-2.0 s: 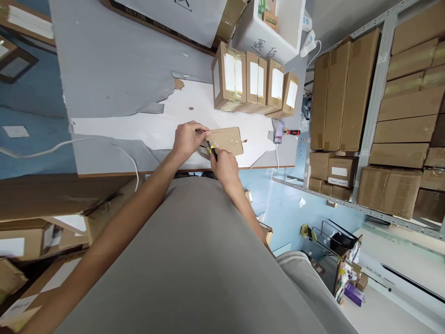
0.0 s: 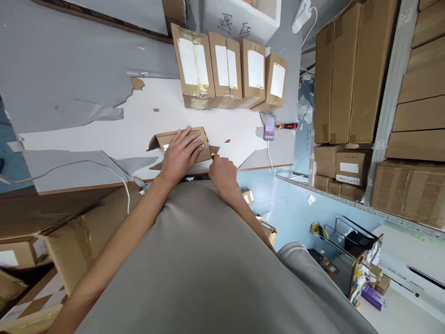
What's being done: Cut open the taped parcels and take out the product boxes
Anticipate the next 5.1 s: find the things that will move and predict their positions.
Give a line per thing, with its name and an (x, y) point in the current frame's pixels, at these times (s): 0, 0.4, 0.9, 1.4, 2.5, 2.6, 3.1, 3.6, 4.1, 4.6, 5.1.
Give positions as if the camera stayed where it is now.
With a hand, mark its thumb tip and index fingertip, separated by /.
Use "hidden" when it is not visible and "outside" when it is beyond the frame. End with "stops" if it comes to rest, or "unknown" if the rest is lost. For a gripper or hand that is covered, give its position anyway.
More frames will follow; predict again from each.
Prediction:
small brown cardboard parcel: (182, 148) (179, 146) (179, 147) (180, 150) (187, 145) (186, 144) (200, 136) (192, 140) (182, 148) (180, 141) (182, 143)
yellow and black utility knife: (213, 156) (212, 147) (210, 150) (209, 148) (236, 144) stops
left hand: (202, 147)/(206, 144) (201, 145)/(203, 144) (200, 145)/(201, 145) (200, 148)/(200, 150) (121, 143)/(138, 149) (131, 142)/(145, 148) (139, 138)/(158, 148) (170, 135)/(166, 137) (172, 154)/(159, 147) (150, 141)/(150, 141) (166, 151)/(157, 136)
right hand: (215, 164)/(210, 164) (214, 153)/(211, 148) (212, 155)/(210, 155) (211, 153)/(208, 153) (211, 140)/(223, 124) (197, 142)/(212, 123) (214, 134)/(217, 128) (215, 147)/(213, 144) (205, 151)/(209, 138) (188, 140)/(213, 117) (203, 149)/(218, 122)

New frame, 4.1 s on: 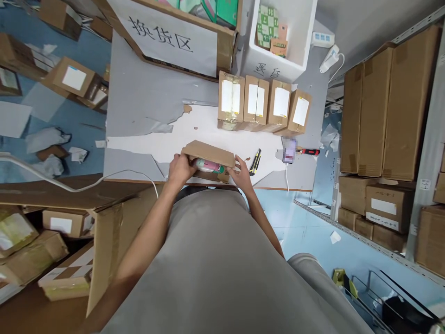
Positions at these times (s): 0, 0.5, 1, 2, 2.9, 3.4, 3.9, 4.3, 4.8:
small brown cardboard parcel: (209, 160) (209, 154) (211, 156) (213, 157) (207, 157) (207, 155) (211, 174) stops
green and pink product box: (209, 166) (209, 166) (209, 166) (209, 166) (220, 158) (236, 158) (274, 151) (299, 170) (285, 157)
left hand: (201, 164)/(192, 156) (187, 151)/(187, 151) (196, 160)/(193, 148) (199, 158)/(191, 141) (221, 163)/(226, 152) (216, 164)/(221, 150) (232, 123)/(211, 83) (227, 70)/(219, 78) (232, 85)/(221, 71)
right hand: (227, 165)/(233, 154) (215, 153)/(239, 137) (226, 163)/(243, 141) (233, 170)/(233, 151) (232, 173)/(232, 148) (233, 167)/(232, 145) (225, 165)/(235, 132) (249, 159)/(244, 138) (264, 151)/(244, 145)

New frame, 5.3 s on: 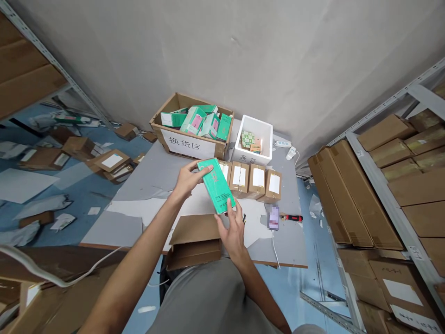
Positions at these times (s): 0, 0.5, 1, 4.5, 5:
small brown cardboard parcel: (195, 241) (195, 241) (195, 241) hidden outside
green and pink product box: (217, 186) (219, 184) (201, 172) hidden hidden
left hand: (216, 166)/(209, 164) (207, 155)/(206, 152) (200, 180)/(196, 167) outside outside
right hand: (215, 217)/(225, 197) (222, 203)/(220, 196) (201, 188)/(204, 185) unknown

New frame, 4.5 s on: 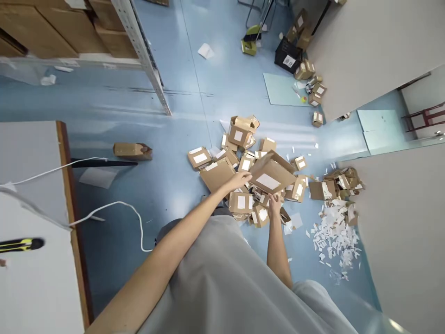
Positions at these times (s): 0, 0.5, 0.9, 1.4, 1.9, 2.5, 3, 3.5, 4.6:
small brown cardboard parcel: (271, 173) (204, 183) hidden hidden hidden hidden hidden hidden hidden
labelled parcel with shiny yellow tape: hidden outside outside outside outside outside (34, 309) (70, 285) (68, 286)
left hand: (252, 175)/(251, 176) (171, 197)/(174, 203) (26, 314)/(59, 297) outside outside outside outside outside/(67, 327) outside

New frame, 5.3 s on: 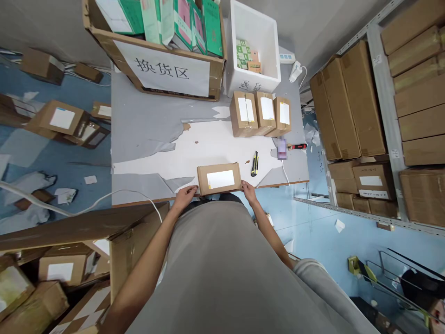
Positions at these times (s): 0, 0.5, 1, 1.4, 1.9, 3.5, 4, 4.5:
labelled parcel with shiny yellow tape: (219, 178) (220, 177) (224, 176) (237, 175) (225, 174) (218, 169) stops
brown parcel with split white label: (244, 113) (244, 113) (244, 113) (244, 113) (244, 113) (244, 113) (242, 110) (226, 112)
brown parcel with white label: (265, 112) (265, 112) (265, 112) (265, 112) (265, 112) (265, 112) (263, 109) (249, 111)
smaller brown parcel with white label: (282, 115) (282, 115) (282, 115) (282, 115) (282, 115) (282, 115) (281, 113) (267, 113)
left hand: (201, 185)/(199, 189) (201, 182)/(200, 177) (207, 180)/(208, 174) (243, 179)/(240, 171) (205, 175)/(203, 172) (201, 165)/(196, 162) (243, 123)/(233, 121) (226, 123)/(217, 120)
right hand: (240, 179)/(236, 182) (239, 179)/(239, 175) (241, 173)/(241, 172) (251, 173)/(249, 174) (241, 175)/(239, 176) (247, 159)/(247, 159) (278, 123)/(280, 121) (265, 128)/(266, 123)

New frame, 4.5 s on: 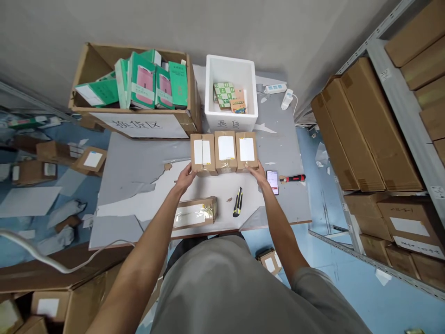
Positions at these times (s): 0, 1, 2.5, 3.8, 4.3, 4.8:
yellow and black utility knife: (238, 201) (220, 193) (218, 209) (223, 211) (217, 212) (222, 209)
labelled parcel with shiny yellow tape: (193, 214) (197, 211) (198, 211) hidden (201, 210) (200, 211)
left hand: (201, 165)/(197, 160) (178, 218)/(181, 210) (177, 217)/(180, 209) unknown
right hand: (246, 165)/(251, 158) (221, 198)/(222, 193) (224, 209)/(223, 209) (225, 213)/(226, 208) (223, 211)/(224, 212) (228, 211)/(228, 209)

